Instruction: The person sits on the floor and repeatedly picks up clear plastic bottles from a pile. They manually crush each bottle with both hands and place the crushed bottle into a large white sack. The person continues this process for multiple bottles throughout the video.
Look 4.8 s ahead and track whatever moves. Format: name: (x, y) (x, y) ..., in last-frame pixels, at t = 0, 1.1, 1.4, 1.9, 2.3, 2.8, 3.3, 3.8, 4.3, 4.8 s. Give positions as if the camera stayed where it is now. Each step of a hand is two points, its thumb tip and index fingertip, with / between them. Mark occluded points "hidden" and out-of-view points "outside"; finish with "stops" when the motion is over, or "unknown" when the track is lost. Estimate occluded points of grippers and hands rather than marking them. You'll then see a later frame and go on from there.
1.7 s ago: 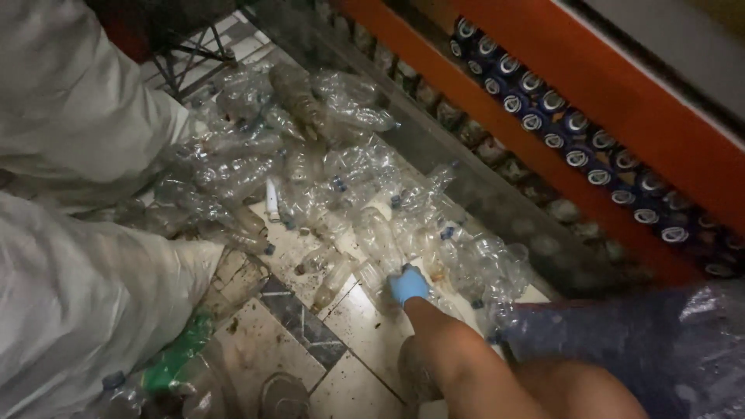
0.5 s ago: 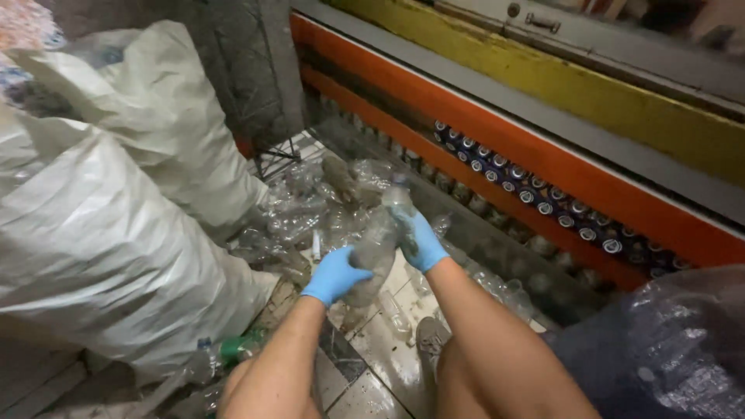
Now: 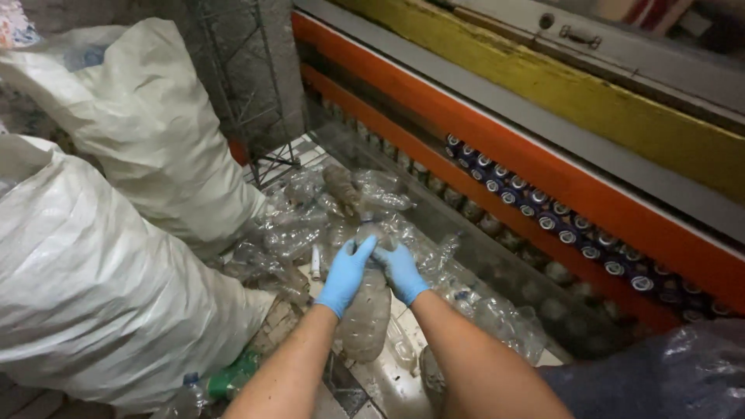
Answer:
large clear plastic bottle with blue cap: (365, 297) (363, 260) (324, 271) (313, 263) (312, 259) (313, 262) (314, 268) (321, 279) (314, 268) (319, 267)
left hand: (382, 236)/(372, 238) (386, 257)/(360, 216) (369, 267)/(360, 221) (369, 276)/(376, 239) (362, 275)/(364, 230) (350, 284)/(351, 239) (360, 289)/(364, 252) (364, 297)/(366, 261) (359, 286)/(360, 254) (355, 272)/(356, 248)
right hand: (359, 244)/(365, 235) (396, 223)/(397, 219) (388, 233)/(397, 218) (384, 260)/(382, 242) (382, 256)/(376, 244) (383, 259)/(377, 244) (376, 272)/(374, 260) (376, 276)/(376, 272) (379, 265)/(371, 254) (375, 268)/(368, 249)

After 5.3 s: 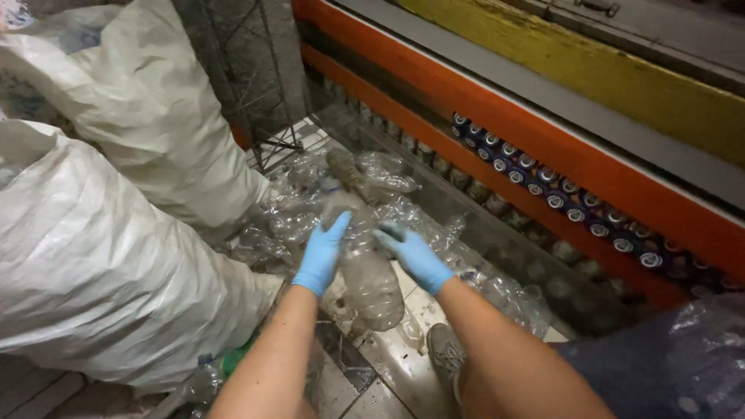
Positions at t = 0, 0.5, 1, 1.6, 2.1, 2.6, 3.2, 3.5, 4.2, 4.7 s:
large clear plastic bottle with blue cap: (362, 256) (368, 261) (367, 228) (375, 206) (369, 187) (366, 181) (370, 178) (365, 175) (365, 189) (373, 190)
left hand: (360, 211)/(349, 210) (372, 217)/(356, 223) (372, 216)/(360, 231) (396, 219)/(379, 233) (370, 223)/(359, 229) (367, 216)/(363, 221) (373, 220)/(367, 218) (365, 210)/(365, 214) (363, 225)/(365, 227) (376, 220)/(375, 227)
right hand: (375, 231)/(380, 223) (362, 225)/(374, 231) (366, 235)/(378, 235) (386, 221)/(386, 227) (377, 223)/(381, 227) (358, 231)/(368, 228) (368, 226)/(374, 222) (382, 217)/(377, 229) (384, 221)/(381, 239) (387, 218)/(383, 224)

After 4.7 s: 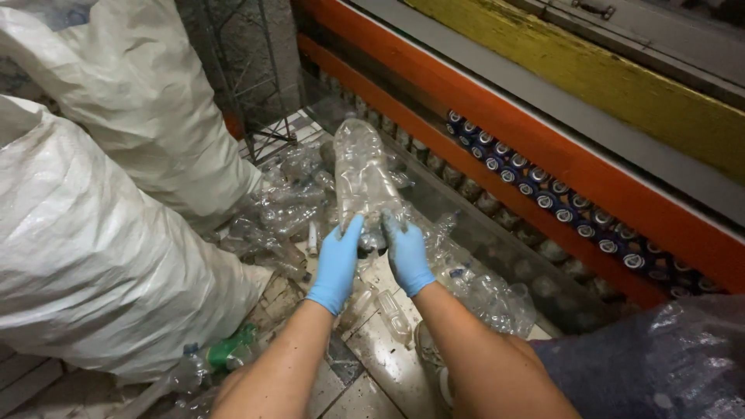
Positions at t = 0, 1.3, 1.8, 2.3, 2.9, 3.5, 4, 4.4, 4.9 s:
large clear plastic bottle with blue cap: (365, 184) (365, 213) (376, 214) (376, 224) (376, 243) (377, 251) (367, 257) (370, 252) (363, 248)
left hand: (368, 214)/(367, 221) (370, 212)/(361, 223) (375, 227)/(372, 233) (371, 221)/(367, 231) (385, 226)/(379, 226) (385, 227)/(375, 218) (365, 219)/(361, 217) (370, 234)/(368, 218) (365, 225)/(361, 213)
right hand: (379, 213)/(374, 219) (370, 228)/(376, 235) (388, 215)/(388, 230) (367, 226)/(369, 230) (384, 219)/(382, 225) (384, 214)/(380, 217) (372, 229)/(366, 231) (379, 234)/(375, 221) (372, 232)/(368, 221)

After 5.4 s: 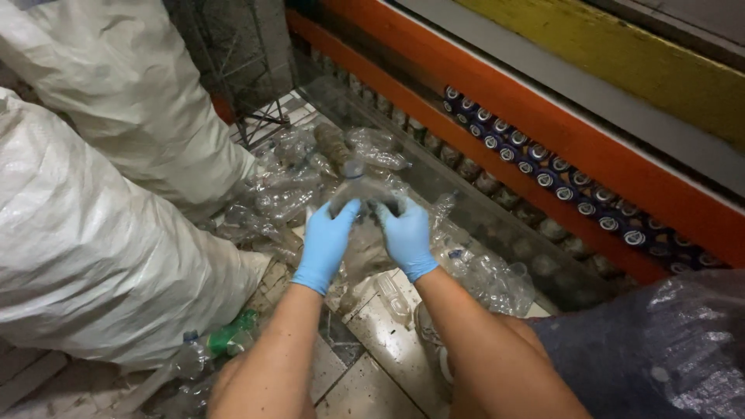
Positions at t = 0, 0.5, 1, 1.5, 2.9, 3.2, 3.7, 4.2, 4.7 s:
large clear plastic bottle with blue cap: (361, 226) (368, 216) (359, 212) (355, 208) (305, 186) (292, 189) (328, 185) (305, 207) (299, 224)
left hand: (363, 199)/(351, 205) (359, 201)/(348, 217) (358, 202)/(347, 206) (368, 207)/(360, 197) (334, 194)/(332, 188) (300, 185)/(311, 180) (337, 200)/(358, 201) (321, 178)/(307, 183) (292, 166)/(292, 183)
right hand: (378, 204)/(375, 197) (368, 204)/(367, 200) (369, 204)/(370, 207) (364, 209)/(370, 211) (344, 235)/(348, 231) (348, 229)/(332, 233) (350, 254)/(341, 263) (322, 261)/(336, 259) (319, 286)/(329, 280)

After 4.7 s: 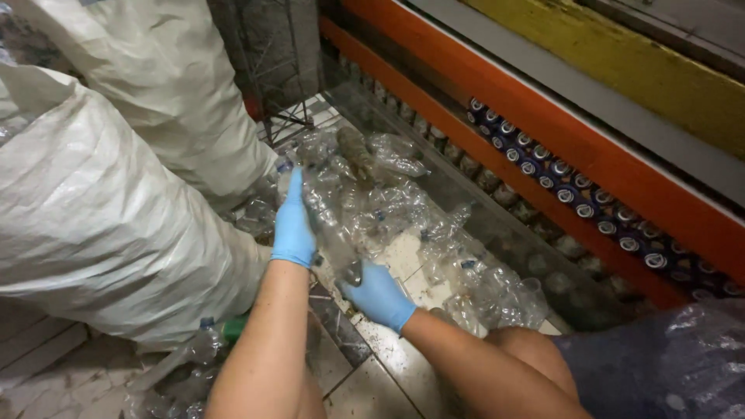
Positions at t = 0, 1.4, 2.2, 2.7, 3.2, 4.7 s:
large clear plastic bottle with blue cap: (321, 223) (336, 224) (338, 199) (334, 199) (362, 205) (408, 209)
left hand: (321, 167)/(318, 183) (304, 177)/(334, 211) (318, 164)/(327, 195) (334, 174)/(329, 177) (375, 193)/(366, 182) (399, 259)/(390, 196)
right hand: (336, 285)/(345, 280) (341, 279)/(343, 276) (343, 262)/(352, 262) (349, 255)/(355, 256) (361, 225)/(364, 239) (402, 211)/(396, 195)

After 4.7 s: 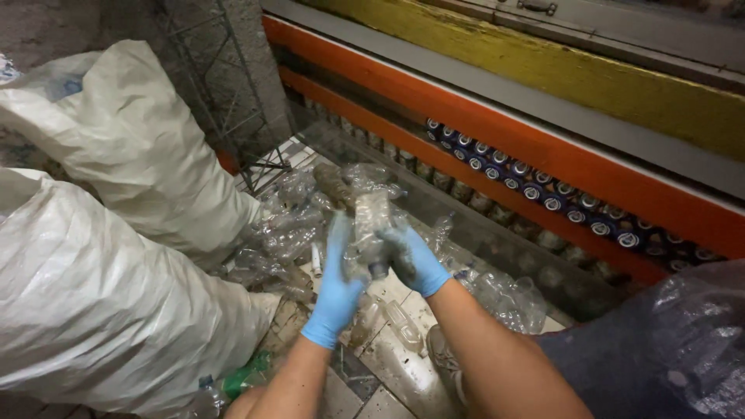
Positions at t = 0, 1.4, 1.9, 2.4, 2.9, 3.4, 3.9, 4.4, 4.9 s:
large clear plastic bottle with blue cap: (371, 233) (340, 252) (352, 248) (357, 247) (364, 241) (377, 240) (346, 263) (348, 262) (342, 256)
left hand: (370, 282)/(350, 224) (324, 229)/(331, 243) (358, 239)/(351, 250) (360, 234)/(353, 244) (377, 242)/(363, 252) (382, 262)/(342, 237) (321, 245)/(326, 239) (331, 237)/(334, 239) (315, 238)/(319, 240)
right hand: (365, 236)/(360, 221) (334, 259)/(348, 263) (365, 233)/(359, 236) (372, 220)/(370, 221) (376, 219)/(374, 228) (427, 197)/(407, 220) (365, 237)/(353, 268) (338, 266)/(360, 272) (334, 257)/(348, 234)

